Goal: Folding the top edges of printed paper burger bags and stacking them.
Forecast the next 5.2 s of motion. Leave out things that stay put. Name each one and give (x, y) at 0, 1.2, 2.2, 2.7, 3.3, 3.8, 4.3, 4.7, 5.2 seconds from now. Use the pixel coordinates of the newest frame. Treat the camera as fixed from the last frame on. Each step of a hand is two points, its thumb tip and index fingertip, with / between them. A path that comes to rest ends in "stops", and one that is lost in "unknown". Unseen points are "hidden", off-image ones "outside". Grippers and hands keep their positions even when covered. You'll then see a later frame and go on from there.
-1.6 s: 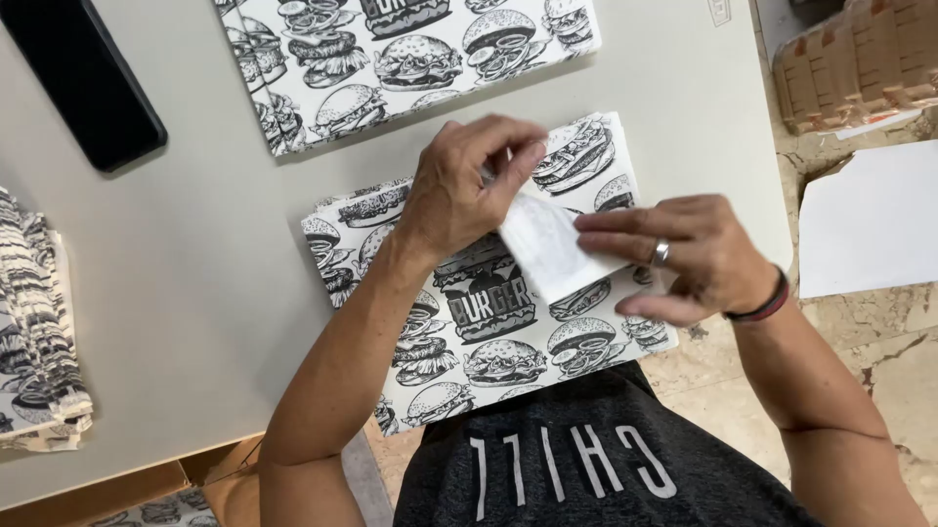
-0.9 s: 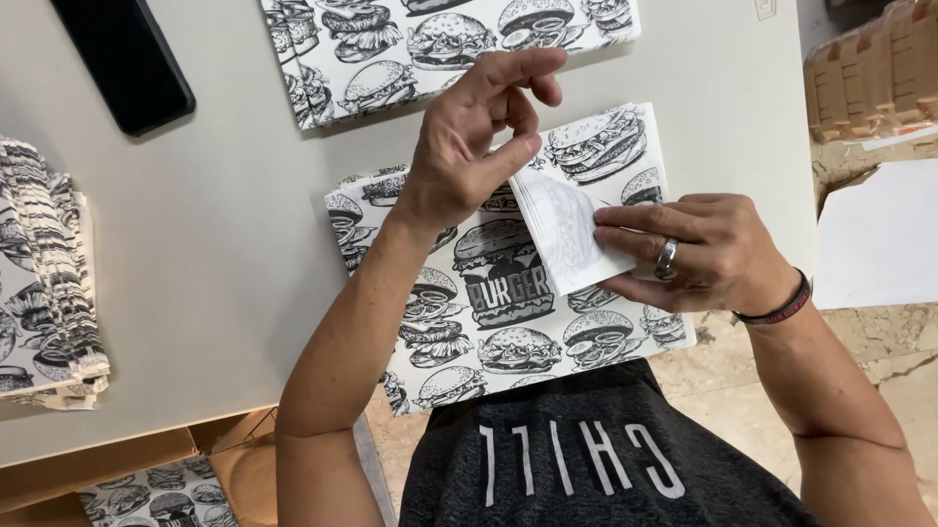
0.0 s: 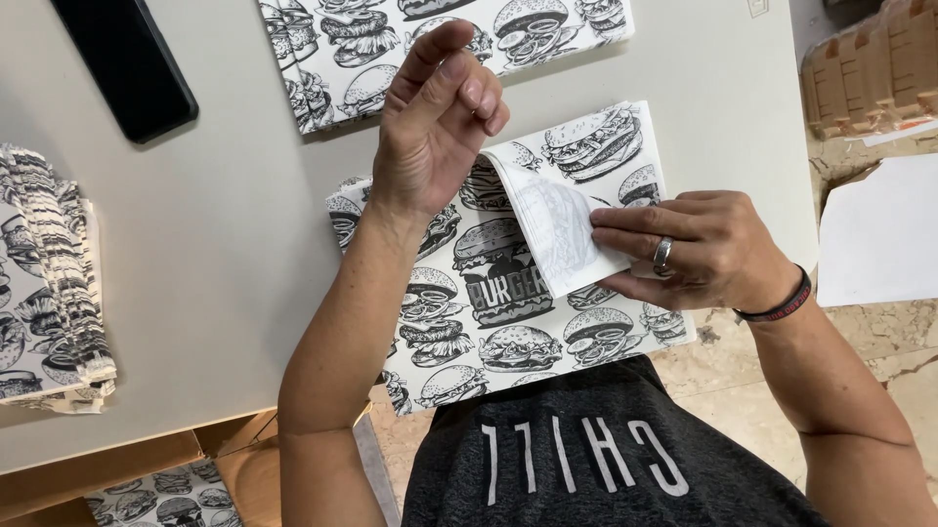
left hand: (459, 69)/(468, 31) (472, 103)/(449, 15) (477, 101)/(483, 31) (388, 469)/(378, 430) (342, 449)/(341, 434) (480, 164)/(487, 57) (501, 135)/(538, 81) (560, 193)/(566, 192) (552, 188)/(559, 195)
right hand: (595, 284)/(592, 243) (595, 283)/(597, 246) (594, 279)/(593, 244) (598, 279)/(598, 252) (604, 280)/(604, 253) (601, 288)/(600, 257) (604, 283)/(602, 252) (623, 284)/(607, 233) (680, 155)/(654, 107)

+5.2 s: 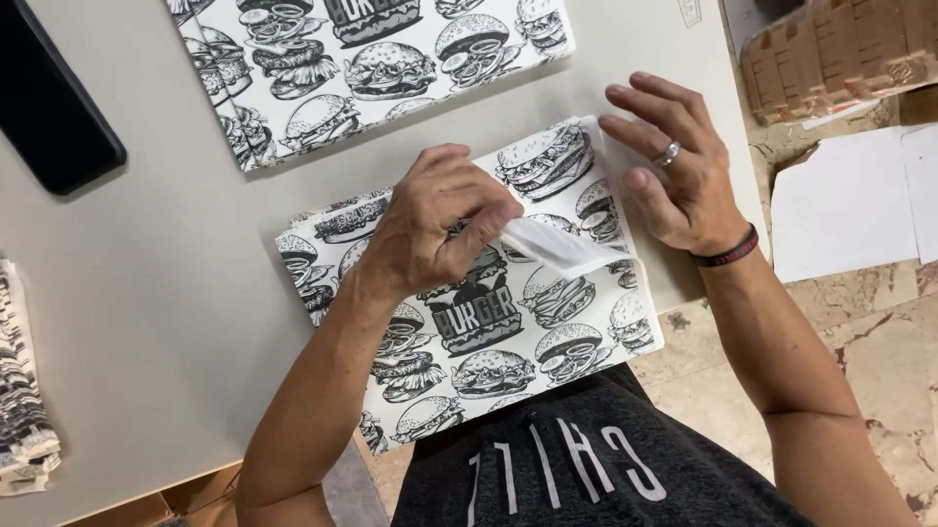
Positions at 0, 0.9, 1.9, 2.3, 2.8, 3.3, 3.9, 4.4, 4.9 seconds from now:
left hand: (508, 217)/(518, 219) (530, 218)/(521, 190) (520, 226)/(497, 229) (520, 218)/(508, 215) (522, 222)/(512, 199) (502, 222)/(510, 203) (516, 220)/(530, 180) (507, 220)/(506, 223) (516, 230)/(512, 221)
right hand: (632, 173)/(603, 125) (669, 171)/(648, 106) (680, 147)/(618, 104) (631, 176)/(587, 118) (631, 218)/(582, 153) (640, 177)/(605, 122) (611, 220)/(583, 178) (609, 193)/(617, 205) (597, 229)/(609, 235)

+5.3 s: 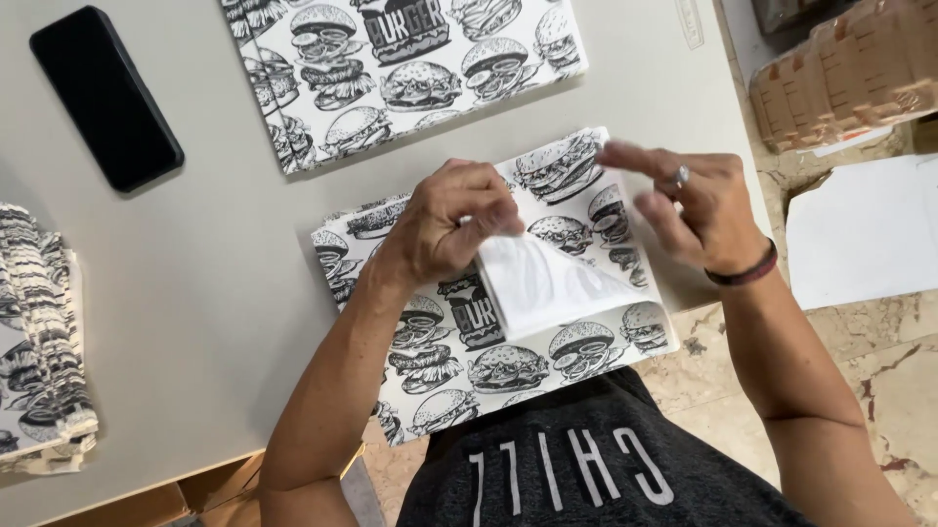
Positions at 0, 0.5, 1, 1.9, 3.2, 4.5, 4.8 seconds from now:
left hand: (516, 216)/(517, 232) (538, 226)/(519, 217) (540, 225)/(509, 234) (537, 212)/(516, 211) (528, 207)/(520, 197) (530, 206)/(514, 205) (530, 210)/(523, 170)
right hand: (639, 201)/(601, 161) (639, 208)/(588, 161) (647, 179)/(607, 125) (642, 178)/(601, 127) (670, 181)/(622, 121) (671, 176)/(623, 119) (669, 170)/(623, 120)

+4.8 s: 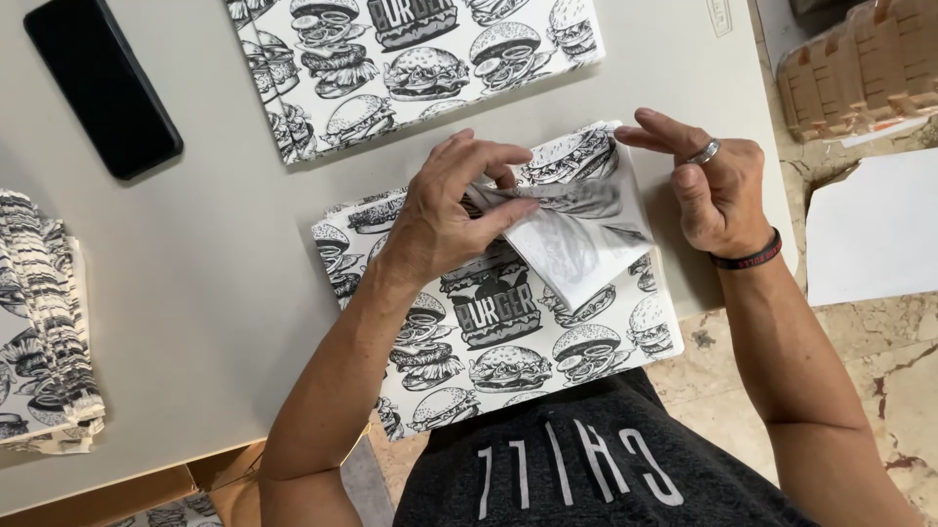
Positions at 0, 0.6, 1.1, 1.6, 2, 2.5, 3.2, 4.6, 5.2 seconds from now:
left hand: (535, 209)/(528, 167) (526, 205)/(513, 222) (537, 208)/(512, 206) (538, 203)/(513, 208) (546, 224)/(523, 173) (538, 204)/(509, 209) (545, 210)/(512, 211) (534, 226)/(527, 212) (535, 216)/(501, 222)
right hand: (683, 171)/(637, 115) (670, 171)/(624, 119) (649, 201)/(600, 140) (653, 178)/(611, 124) (688, 180)/(635, 117) (650, 197)/(602, 135) (649, 190)/(603, 130) (684, 167)/(636, 125) (638, 189)/(596, 149)

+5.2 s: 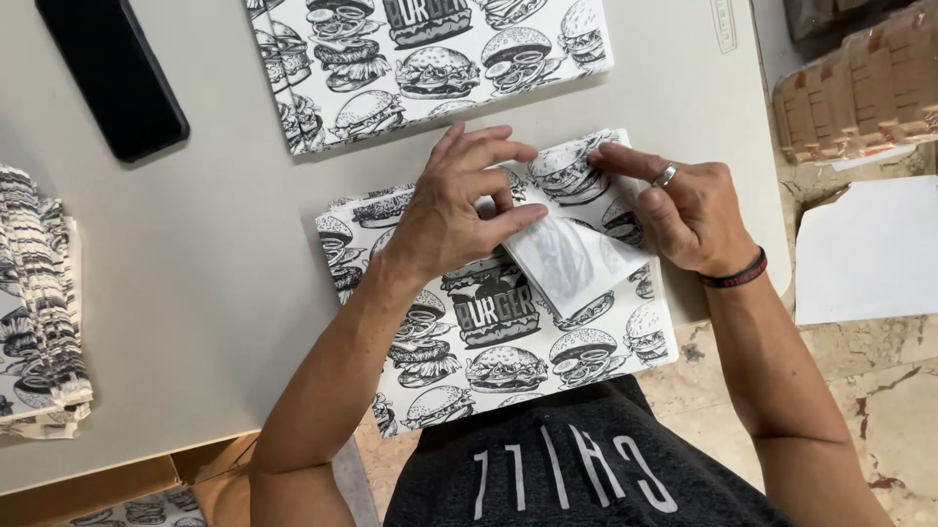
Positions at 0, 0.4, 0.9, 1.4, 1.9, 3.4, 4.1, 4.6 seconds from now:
left hand: (540, 217)/(506, 221) (542, 213)/(541, 183) (539, 206)/(528, 208) (535, 208)/(530, 197) (541, 205)/(520, 207) (532, 204)/(525, 209) (542, 211)/(532, 196) (553, 219)/(535, 208)
right hand: (644, 193)/(603, 154) (709, 176)/(691, 215) (654, 189)/(613, 149) (708, 176)/(656, 124) (666, 185)/(620, 137) (708, 176)/(654, 125) (665, 193)/(622, 139) (683, 162)/(638, 120)

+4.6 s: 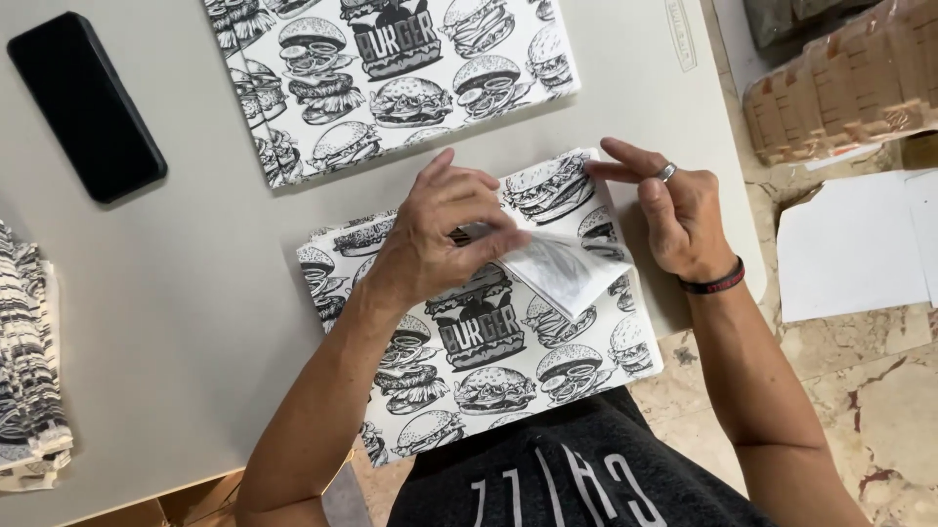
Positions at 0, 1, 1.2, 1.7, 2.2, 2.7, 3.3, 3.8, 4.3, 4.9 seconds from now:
left hand: (528, 242)/(510, 232) (522, 242)/(514, 229) (523, 248)/(508, 244) (523, 238)/(503, 236) (523, 240)/(498, 250) (519, 229)/(503, 225) (523, 234)/(515, 187) (523, 229)/(508, 227) (521, 227)/(506, 227) (530, 224)/(499, 237)
right hand: (648, 183)/(604, 143) (670, 184)/(620, 133) (656, 187)/(606, 142) (622, 216)/(576, 160) (642, 167)/(599, 132) (646, 190)/(599, 140) (647, 175)/(606, 141) (628, 196)/(587, 153) (636, 202)/(583, 156) (633, 185)/(582, 143)

